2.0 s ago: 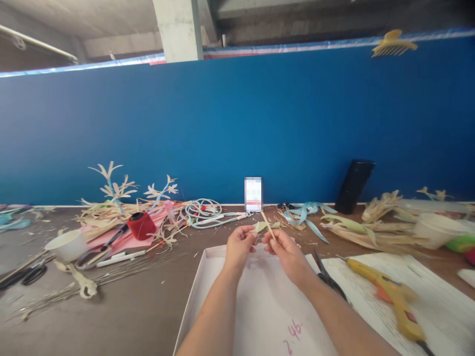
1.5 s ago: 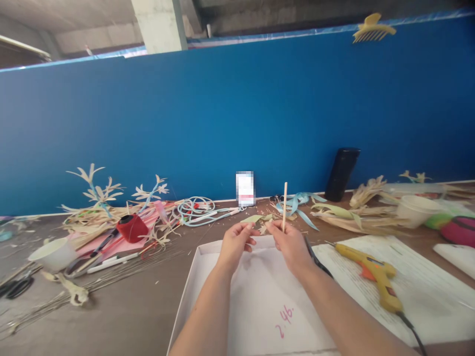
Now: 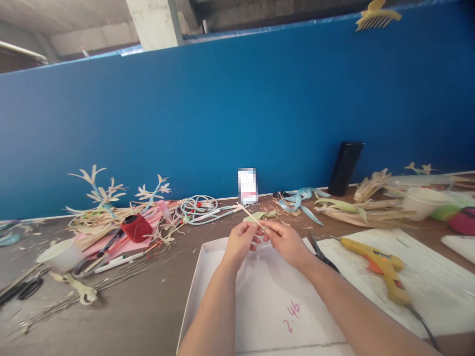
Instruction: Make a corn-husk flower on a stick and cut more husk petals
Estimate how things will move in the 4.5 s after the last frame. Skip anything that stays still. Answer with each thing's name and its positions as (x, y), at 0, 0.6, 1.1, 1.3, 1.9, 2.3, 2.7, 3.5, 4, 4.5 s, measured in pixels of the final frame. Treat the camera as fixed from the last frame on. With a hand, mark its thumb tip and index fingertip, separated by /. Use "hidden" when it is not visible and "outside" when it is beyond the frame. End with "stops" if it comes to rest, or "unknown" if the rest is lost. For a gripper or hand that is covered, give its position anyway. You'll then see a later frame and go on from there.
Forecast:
thin wooden stick: (253, 218) (248, 215) (268, 209) (266, 211) (270, 206) (252, 218) (285, 202) (284, 198) (275, 201) (270, 202)
left hand: (259, 224)/(260, 229) (256, 223)/(257, 233) (256, 225)/(256, 233) (253, 224)/(255, 230) (255, 226)/(256, 233) (256, 227)/(258, 232) (258, 232)/(260, 238) (247, 250)/(251, 252) (248, 245)/(251, 248) (248, 256)/(253, 258)
right hand: (267, 229)/(258, 221) (265, 229)/(256, 220) (278, 222)/(271, 210) (274, 219)/(270, 208) (277, 219)/(273, 211) (263, 231)/(257, 223) (287, 213)/(287, 205) (288, 212)/(285, 205) (281, 215)/(277, 209) (278, 217)/(273, 212)

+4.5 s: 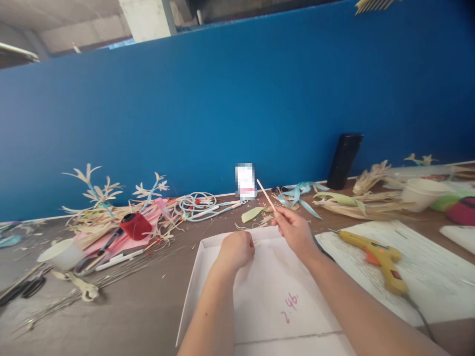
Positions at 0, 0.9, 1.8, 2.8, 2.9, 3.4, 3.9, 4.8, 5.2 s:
thin wooden stick: (267, 197) (261, 211) (267, 206) (250, 216) (247, 217) (265, 200) (264, 212) (267, 205) (264, 210)
narrow corn-husk petal: hidden (257, 218) (261, 221) (256, 228) (254, 228) (259, 219) (260, 224) hidden hidden
left hand: (247, 251)/(252, 253) (253, 219)/(254, 217) (255, 227)/(257, 228) (253, 224)/(254, 227) (253, 226)/(255, 227) (255, 224)/(255, 227) (255, 224)/(256, 226) (246, 246)/(250, 248) (251, 231)/(251, 235)
right hand: (276, 212)/(271, 207) (267, 218)/(264, 214) (275, 216)/(270, 207) (262, 225)/(259, 214) (259, 229)/(253, 218) (273, 215)/(272, 203) (270, 219)/(266, 212) (273, 214)/(268, 210) (269, 217)/(264, 213)

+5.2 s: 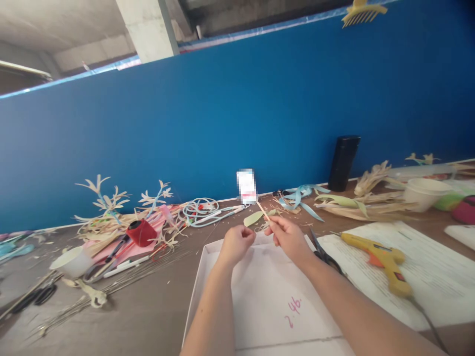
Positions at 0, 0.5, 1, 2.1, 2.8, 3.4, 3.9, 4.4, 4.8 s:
thin wooden stick: (265, 215) (272, 208) (274, 206) (247, 221) (250, 221) (249, 222) (261, 215) (264, 212) (297, 191)
narrow corn-husk petal: hidden (263, 232) (265, 231) (257, 234) (258, 233) (256, 232) (257, 223) (259, 222) hidden
left hand: (253, 236)/(253, 239) (260, 233)/(259, 237) (262, 235)/(262, 236) (256, 231)/(255, 233) (258, 230)/(256, 232) (256, 231)/(256, 232) (256, 230)/(254, 232) (255, 231)/(255, 232) (259, 242)/(259, 247)
right hand: (270, 221)/(265, 217) (268, 222)/(271, 230) (269, 222)/(273, 231) (264, 232)/(256, 225) (263, 232)/(256, 223) (262, 234)/(255, 225) (268, 224)/(266, 212) (271, 222)/(267, 212) (297, 203)/(296, 194)

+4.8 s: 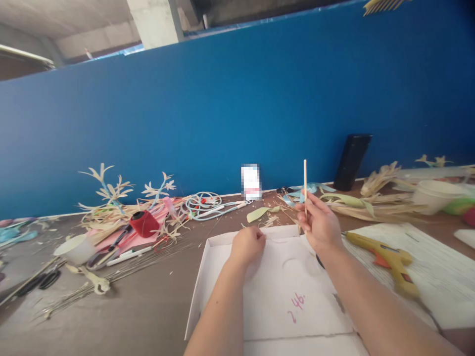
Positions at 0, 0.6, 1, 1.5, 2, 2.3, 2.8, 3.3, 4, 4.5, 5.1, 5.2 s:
thin wooden stick: (305, 188) (306, 190) (308, 190) (291, 191) (273, 203) (277, 205) (273, 206) (282, 200) (253, 222) (254, 218) (259, 213) (264, 209)
narrow corn-husk petal: hidden hidden hidden (271, 224) (268, 222) (267, 222) (268, 222) (269, 222) (264, 231) (265, 229) (265, 222) (266, 220)
left hand: (262, 238)/(262, 242) (301, 248)/(301, 250) (298, 245)/(300, 247) (269, 227)/(270, 230) (270, 224)/(270, 229) (261, 220)/(263, 214) (262, 221)/(267, 218) (262, 222)/(268, 220) (265, 231)/(266, 235) (264, 224)/(264, 233) (263, 223)/(263, 228) (263, 223)/(265, 229)
right hand: (305, 199)/(304, 191) (304, 202)/(301, 196) (307, 201)/(303, 197) (293, 205)/(289, 202) (273, 220)/(271, 222) (273, 223)/(272, 227) (270, 225)/(272, 230) (277, 215)/(273, 219) (269, 230)/(262, 225) (271, 228)/(264, 224) (275, 224)/(264, 216) (280, 220)/(271, 211)

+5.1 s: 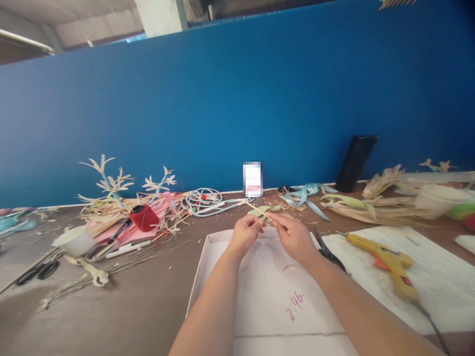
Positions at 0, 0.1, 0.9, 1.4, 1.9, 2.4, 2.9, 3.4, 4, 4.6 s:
thin wooden stick: (260, 212) (266, 207) (277, 200) (259, 215) (282, 199) (282, 202) (274, 212) (271, 200) (261, 212) (277, 200)
left hand: (264, 221)/(264, 227) (265, 222)/(265, 227) (264, 223)/(265, 228) (264, 224)/(265, 229) (266, 223)/(268, 228) (278, 230)/(276, 240) (268, 227)/(271, 221) (257, 218)/(257, 223) (268, 220)/(266, 225) (264, 221)/(265, 226)
right hand: (277, 223)/(266, 214) (282, 219)/(272, 209) (286, 213)/(280, 207) (269, 225)/(262, 218) (278, 215)/(276, 214) (275, 221)/(275, 221) (278, 227)/(273, 224) (280, 213)/(272, 213) (273, 222)/(266, 215) (286, 213)/(281, 205)

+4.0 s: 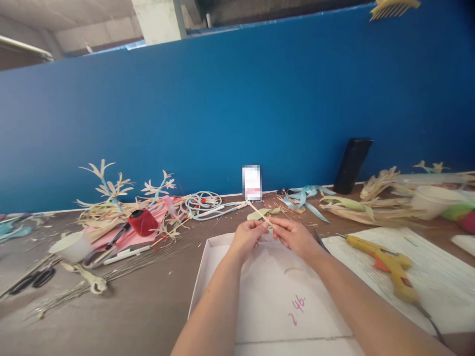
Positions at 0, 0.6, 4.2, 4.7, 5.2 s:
thin wooden stick: (260, 215) (277, 203) (289, 199) (285, 199) (284, 203)
left hand: (268, 223)/(266, 228) (264, 225)/(265, 229) (263, 231)/(264, 227) (253, 213)/(253, 215) (254, 207)/(253, 209)
right hand: (273, 225)/(265, 218) (286, 215)/(280, 208) (294, 212)/(286, 211) (292, 212)/(284, 212) unknown

